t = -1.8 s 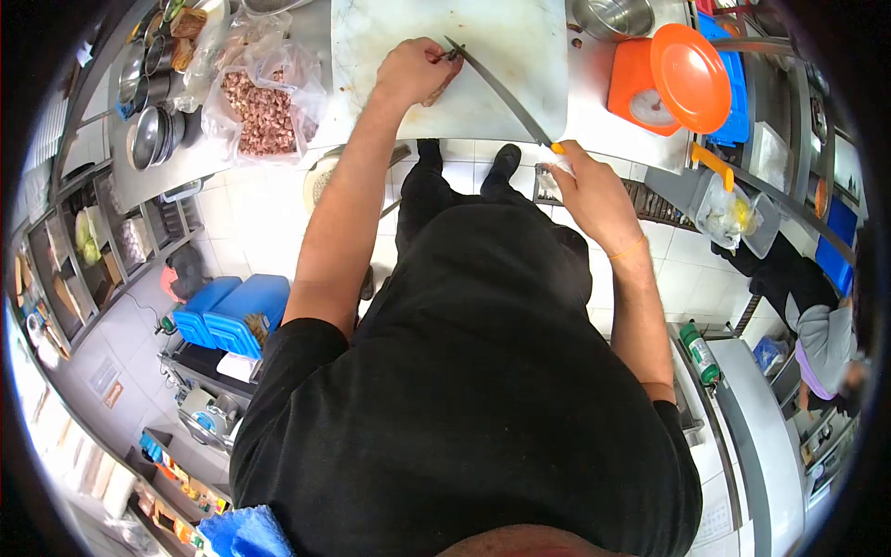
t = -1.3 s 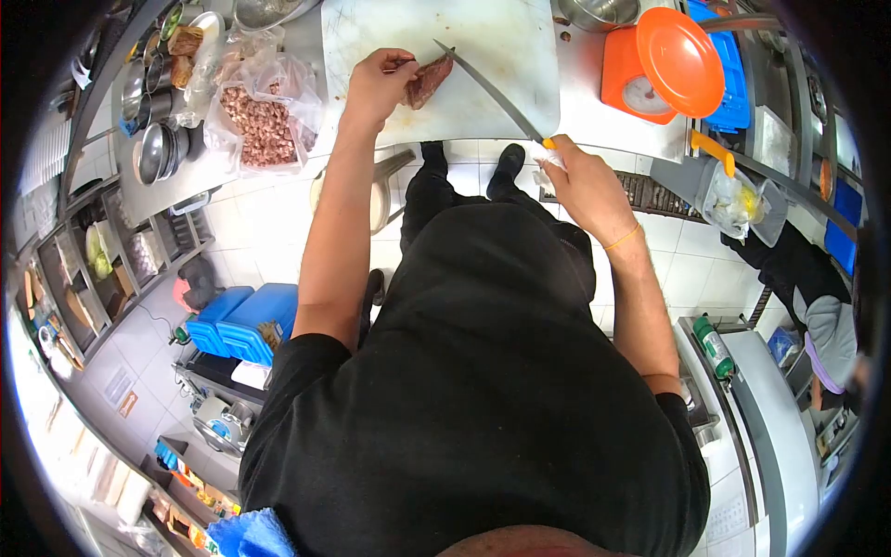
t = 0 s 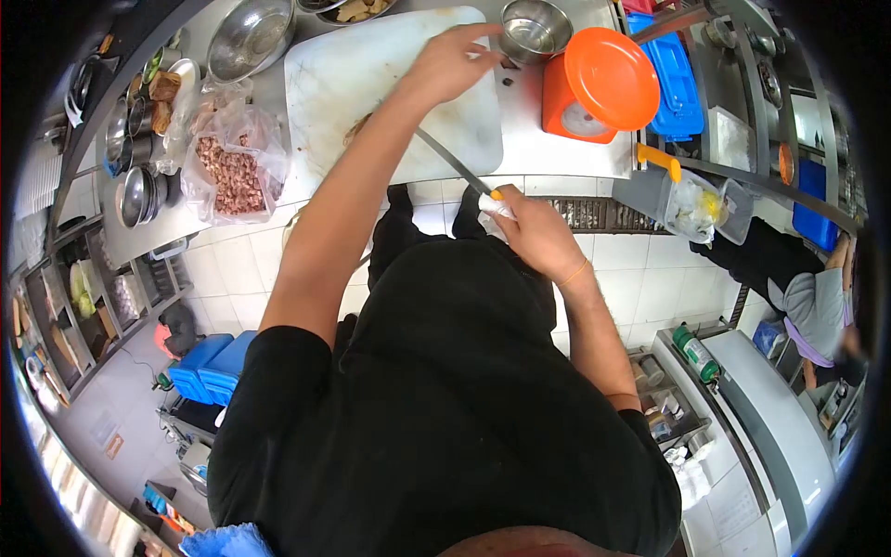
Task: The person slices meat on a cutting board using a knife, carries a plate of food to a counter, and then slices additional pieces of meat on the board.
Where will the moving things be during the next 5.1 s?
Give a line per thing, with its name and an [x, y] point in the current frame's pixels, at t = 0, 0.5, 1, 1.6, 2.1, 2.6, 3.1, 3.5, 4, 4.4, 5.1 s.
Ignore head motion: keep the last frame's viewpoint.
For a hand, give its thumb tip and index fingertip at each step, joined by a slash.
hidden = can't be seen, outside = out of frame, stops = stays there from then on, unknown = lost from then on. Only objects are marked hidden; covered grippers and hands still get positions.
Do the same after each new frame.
long knife with yellow handle: [451, 160] [457, 131] [440, 133] [438, 138] [397, 107] [512, 150] [529, 189] [528, 174] [466, 138] [420, 137] [413, 157]
chunk of dark cooked meat: [361, 125] [370, 126] [369, 125] [380, 121] [383, 122] [345, 142] [350, 140] [354, 139] [359, 137] [356, 135] [364, 141]
small dark meat end piece: hidden hidden hidden hidden [405, 104] [413, 98] [458, 67] [498, 44] [500, 79] stops
left hand: [495, 55]/[497, 33] [370, 146]/[351, 122] [379, 131]/[370, 109] [389, 120]/[386, 110] [389, 127]/[387, 114] [417, 103]/[415, 95] [411, 110]/[409, 102] [515, 62]/[519, 41] [353, 144]/[337, 119] [338, 149]/[326, 131] [352, 130]/[344, 123]
right hand: [496, 213]/[502, 193] [499, 186]/[507, 170] [488, 191]/[495, 169] [483, 190]/[494, 175] [437, 150]/[446, 139] [535, 207]/[550, 201] [546, 228]/[553, 218] [544, 225]/[552, 210] [504, 192]/[517, 181] [466, 180]/[478, 164] [460, 204]/[464, 177]

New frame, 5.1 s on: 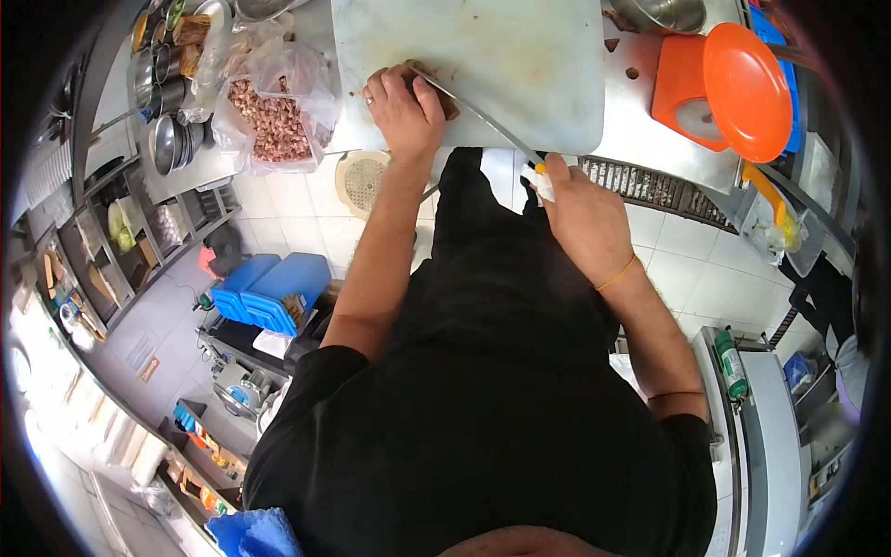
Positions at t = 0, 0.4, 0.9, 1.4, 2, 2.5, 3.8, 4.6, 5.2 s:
long knife with yellow handle: [494, 125] [493, 121] [474, 103] [465, 81] [485, 119] [461, 102] [496, 110] [457, 101] [472, 111]
small thin meat slice: hidden hidden hidden [400, 42] [450, 25] stops
right hand: [546, 195]/[556, 162] [558, 191]/[559, 167] [541, 155]/[540, 146] [519, 125]/[524, 108] [555, 178]/[556, 168] [534, 157]/[534, 149] [545, 162]/[551, 143] [531, 154]/[529, 147] [537, 169]/[539, 148]

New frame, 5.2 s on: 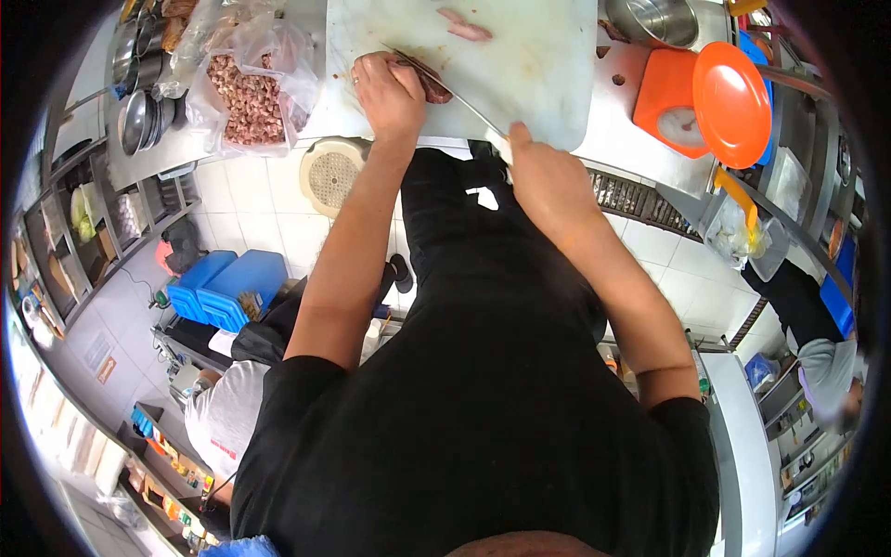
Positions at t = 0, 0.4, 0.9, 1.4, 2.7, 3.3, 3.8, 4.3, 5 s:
long knife with yellow handle: [462, 100] [439, 81] [461, 102] [429, 79] [433, 80] [460, 99] [465, 110] [445, 97] [426, 81]
thin pink meat slice: hidden [423, 65] [465, 39] [465, 39] [465, 39] hidden hidden hidden hidden
thin pink meat slice: hidden hidden hidden hidden [424, 69] [463, 34] stops
right hand: [523, 162]/[526, 142] [501, 144]/[507, 124] [533, 171]/[537, 156] [497, 143]/[501, 125] [493, 134]/[499, 123] [530, 169]/[544, 158] [533, 184]/[548, 167] [522, 154]/[523, 149] [503, 131]/[507, 128]

